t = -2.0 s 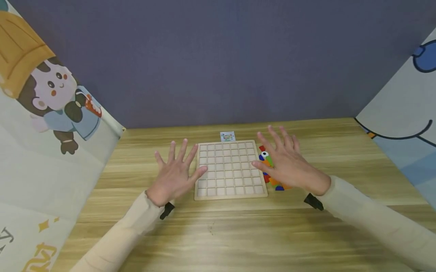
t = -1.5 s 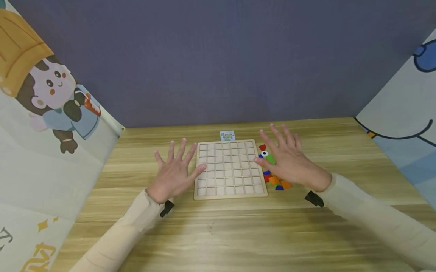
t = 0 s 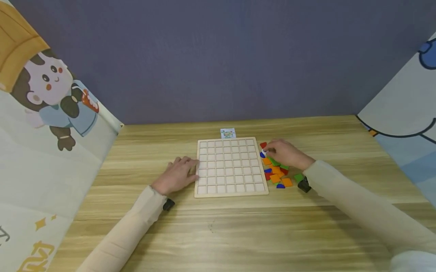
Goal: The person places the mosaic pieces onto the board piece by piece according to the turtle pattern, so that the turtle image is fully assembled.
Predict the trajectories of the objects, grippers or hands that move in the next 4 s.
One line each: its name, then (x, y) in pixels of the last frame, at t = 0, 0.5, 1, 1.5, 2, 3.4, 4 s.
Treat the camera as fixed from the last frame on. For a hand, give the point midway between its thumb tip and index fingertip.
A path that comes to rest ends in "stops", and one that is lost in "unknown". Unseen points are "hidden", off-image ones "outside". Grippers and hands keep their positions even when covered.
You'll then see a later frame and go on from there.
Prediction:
white eye tile with black dot: (264, 152) (264, 149) (264, 148) (266, 145) (258, 139) (209, 152) (203, 151)
right hand: (267, 153) (266, 152) (266, 150) (266, 148) (259, 141) (209, 154) (202, 152)

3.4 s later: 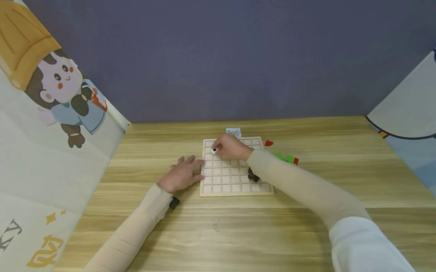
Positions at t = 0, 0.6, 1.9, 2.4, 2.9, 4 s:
right hand: (215, 152) (208, 150) (222, 146) (260, 142) (274, 147) (270, 143)

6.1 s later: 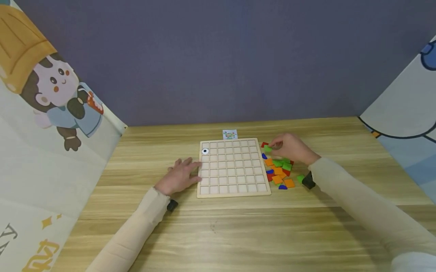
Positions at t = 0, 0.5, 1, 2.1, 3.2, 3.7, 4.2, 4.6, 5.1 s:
green mosaic tile: (268, 150) (242, 149) (220, 153) (204, 160) (205, 156) stops
red quarter-circle tile: (264, 144) (264, 144) (264, 144) (264, 144) (264, 144) (264, 142) (264, 140) (265, 140) (259, 137)
right hand: (271, 152) (247, 153) (223, 156) (206, 161) (225, 151) (251, 145) (264, 143) (264, 144) (258, 141)

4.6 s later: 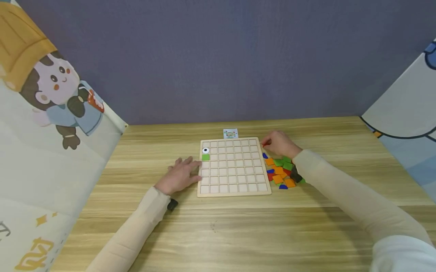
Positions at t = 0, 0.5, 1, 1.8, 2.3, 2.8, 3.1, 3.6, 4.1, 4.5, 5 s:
red quarter-circle tile: (266, 143) (260, 140) (236, 139) (214, 143) (214, 147) stops
right hand: (265, 146) (259, 143) (234, 143) (213, 147) (214, 145) (214, 147) (214, 148) (215, 148) (243, 139) (266, 142) (289, 160)

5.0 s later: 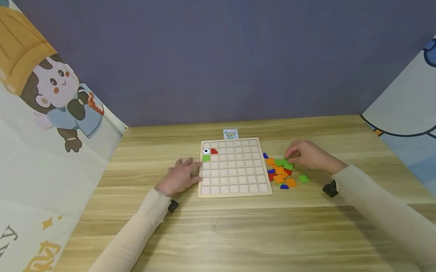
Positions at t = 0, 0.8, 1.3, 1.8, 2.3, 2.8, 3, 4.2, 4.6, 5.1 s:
green square tile: (289, 166) (288, 166) (285, 163) (256, 159) (235, 158) (230, 158) (229, 158) (215, 157) stops
right hand: (289, 162) (294, 175) (291, 169) (261, 164) (240, 162) (235, 162) (233, 161) (219, 159) (218, 161) (230, 155)

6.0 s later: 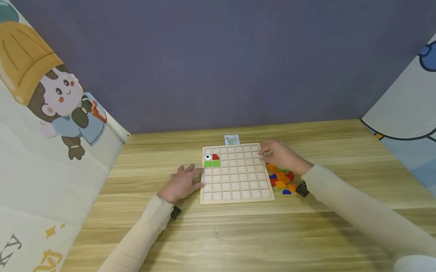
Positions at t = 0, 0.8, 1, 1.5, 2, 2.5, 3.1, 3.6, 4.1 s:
green mosaic tile: hidden (281, 167) (281, 168) (280, 167) (279, 165) (276, 163) (264, 162) (248, 162) (231, 165)
right hand: (263, 158) (283, 170) (284, 170) (284, 170) (283, 169) (281, 168) (268, 167) (252, 167) (235, 168)

